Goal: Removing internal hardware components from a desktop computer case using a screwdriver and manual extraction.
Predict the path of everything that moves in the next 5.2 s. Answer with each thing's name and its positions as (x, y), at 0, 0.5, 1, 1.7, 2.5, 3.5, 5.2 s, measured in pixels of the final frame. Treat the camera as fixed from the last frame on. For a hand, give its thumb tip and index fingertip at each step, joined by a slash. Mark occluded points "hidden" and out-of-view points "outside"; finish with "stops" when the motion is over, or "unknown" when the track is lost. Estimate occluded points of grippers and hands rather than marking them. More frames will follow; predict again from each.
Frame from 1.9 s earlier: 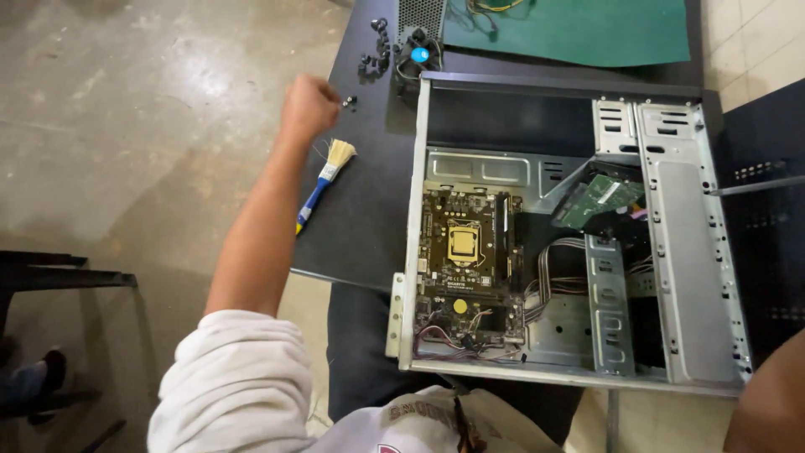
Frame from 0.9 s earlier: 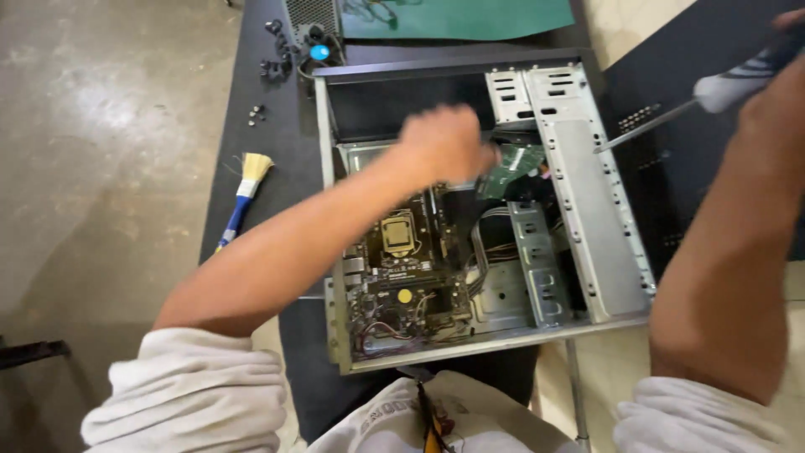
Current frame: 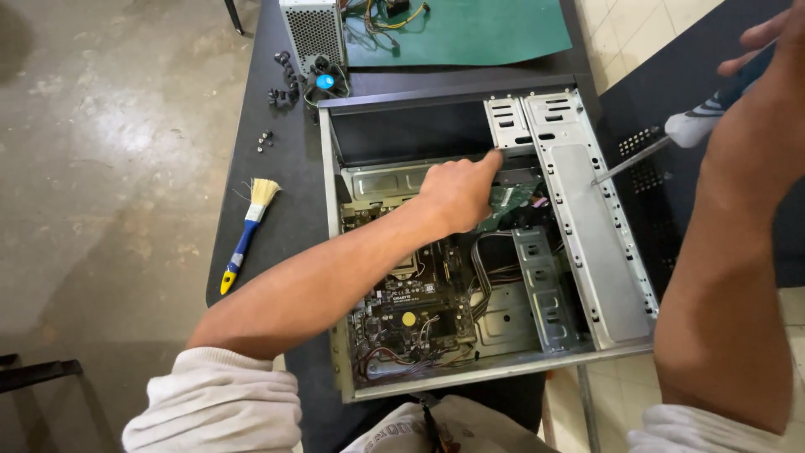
gray and white screwdriver: (687, 128) (685, 129) (683, 127) (684, 130) (683, 129) (688, 130) (715, 170)
hard disk drive: (509, 199) (515, 193) (514, 183) (508, 194) (511, 198) (499, 190) outside
left hand: (473, 203)/(488, 174) (516, 212)/(492, 185) (520, 210)/(503, 182) (471, 206)/(477, 198) (476, 209)/(486, 201) (460, 185)/(490, 169) outside
right hand: (747, 71)/(739, 41) (776, 34)/(741, 38) (739, 71)/(731, 42) (760, 60)/(726, 49) (769, 36)/(744, 44) (793, 45)/(748, 51) (757, 125)/(746, 117)

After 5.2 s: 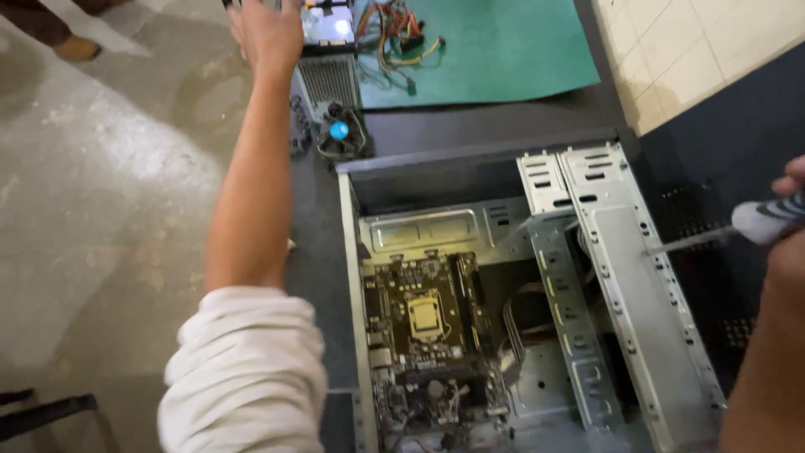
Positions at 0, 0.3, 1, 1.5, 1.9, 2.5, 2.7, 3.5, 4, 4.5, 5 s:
gray and white screwdriver: (757, 221) (669, 232) (301, 274) (303, 274) (301, 263) stops
metal CPU socket retention bracket: (425, 317) (425, 317) (425, 317) (425, 317) (425, 317) (425, 317) (420, 312) (410, 315) (415, 277) (408, 268) (408, 268)
left hand: outside (373, 157)/(367, 133) (302, 316)/(298, 331) (306, 302)/(299, 310) (307, 291)/(298, 286) stops

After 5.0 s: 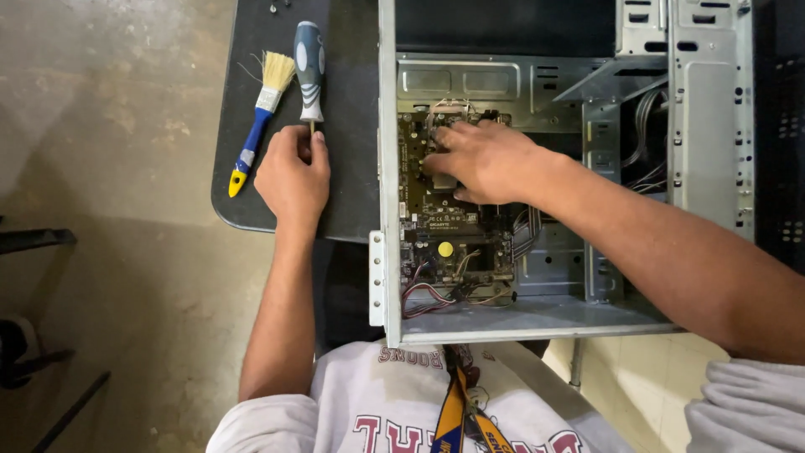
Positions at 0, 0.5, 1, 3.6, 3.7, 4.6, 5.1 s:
square CPU chip: (444, 179) (442, 178) (446, 155) hidden hidden hidden hidden
RAM stick with yellow labels: (495, 174) (495, 174) (495, 174) (495, 174) (495, 174) (499, 158) (499, 173)
right hand: (462, 195)/(432, 169) (452, 196)/(425, 173) (464, 155)/(456, 144) unknown

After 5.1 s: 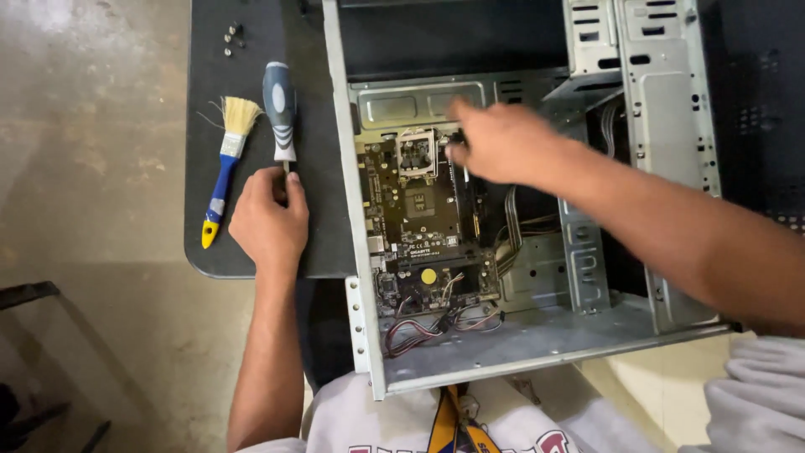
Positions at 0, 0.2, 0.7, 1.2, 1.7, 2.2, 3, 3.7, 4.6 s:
gray and white screwdriver: (284, 142) (283, 141) (284, 144) (287, 144) (281, 158) stops
RAM stick with yellow labels: (472, 195) (472, 191) outside outside outside hidden hidden hidden hidden
left hand: (288, 175)/(283, 175) (288, 175)/(283, 175) (290, 179)/(285, 181) (293, 182)/(288, 179) (287, 193)/(283, 191) (293, 192)/(283, 193) (290, 195)/(285, 195) stops
right hand: (455, 164)/(459, 134) (460, 168)/(461, 139) outside outside outside (406, 42)/(401, 37) (455, 257)/(451, 261) (460, 243)/(477, 255) (462, 260)/(447, 257)

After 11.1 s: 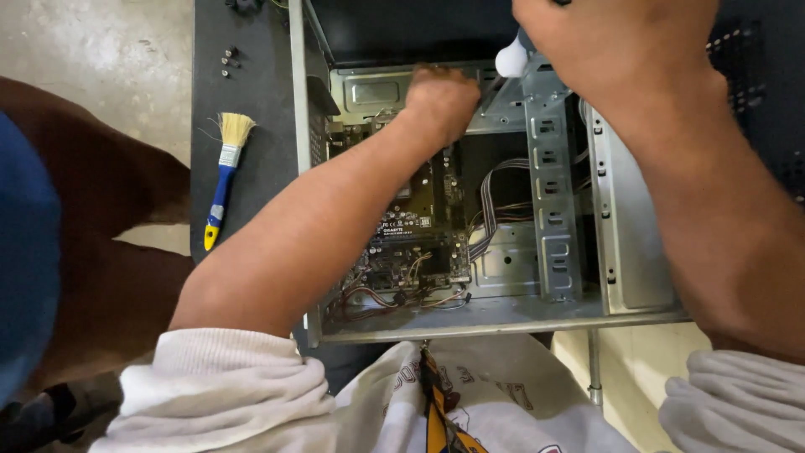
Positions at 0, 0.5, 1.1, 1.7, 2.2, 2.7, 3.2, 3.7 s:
left hand: (456, 118)/(464, 101) (458, 121)/(469, 103) (465, 125)/(469, 106) (466, 125)/(464, 107) (468, 116)/(457, 106) outside/(268, 8) (241, 78)/(236, 76) (240, 86)/(242, 83)

